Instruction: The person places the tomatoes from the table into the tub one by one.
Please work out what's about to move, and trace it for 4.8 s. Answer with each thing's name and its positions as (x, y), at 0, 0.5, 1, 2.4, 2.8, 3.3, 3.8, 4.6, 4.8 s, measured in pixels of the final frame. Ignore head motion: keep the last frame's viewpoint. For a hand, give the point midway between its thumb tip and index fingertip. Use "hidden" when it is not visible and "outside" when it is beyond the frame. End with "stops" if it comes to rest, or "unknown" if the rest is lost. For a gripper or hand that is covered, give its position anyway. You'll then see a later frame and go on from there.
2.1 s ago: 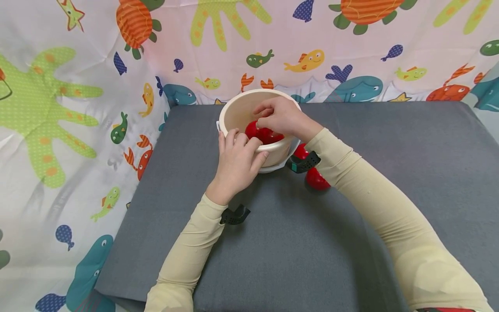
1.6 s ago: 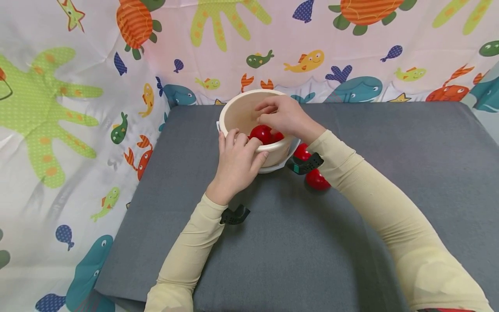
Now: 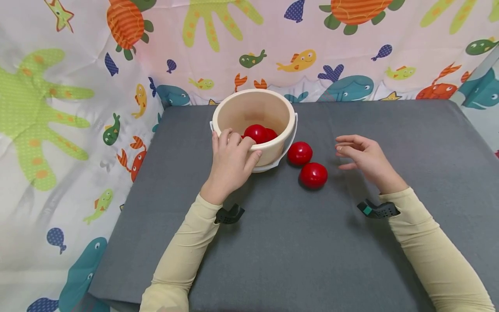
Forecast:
red tomato: (313, 175) (313, 176) (312, 176) (326, 162) (333, 120) (299, 90) (260, 110) (240, 125) (240, 125)
right hand: (336, 144) (319, 161) (312, 166) (329, 151) (335, 109) (299, 78) (260, 99) (252, 112) (252, 112)

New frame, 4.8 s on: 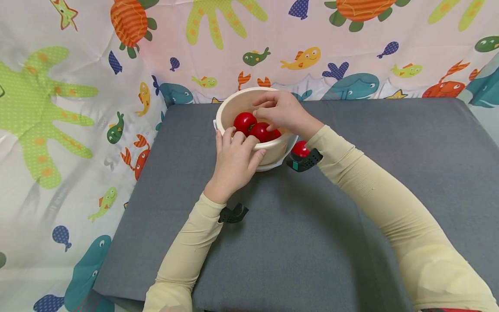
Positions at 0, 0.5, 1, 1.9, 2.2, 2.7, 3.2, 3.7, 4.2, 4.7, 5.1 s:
red tomato: (302, 151) (302, 151) (302, 151) (302, 151) (302, 151) (304, 153) (303, 153) (304, 153) (314, 140) (325, 116) (314, 95)
right hand: (256, 111) (272, 98) (328, 95) (331, 136) (321, 142) (308, 143) (304, 145) (305, 144) (315, 132) (326, 106) (313, 85)

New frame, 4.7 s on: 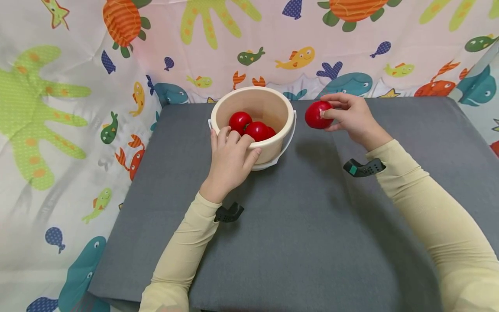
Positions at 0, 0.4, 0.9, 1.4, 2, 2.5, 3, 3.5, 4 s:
red tomato: (319, 115) (307, 95) (278, 96) (259, 110) (260, 132) stops
right hand: (320, 105) (307, 84) (279, 87) (259, 101) (257, 107) (258, 106) (285, 92) (339, 99) (360, 118)

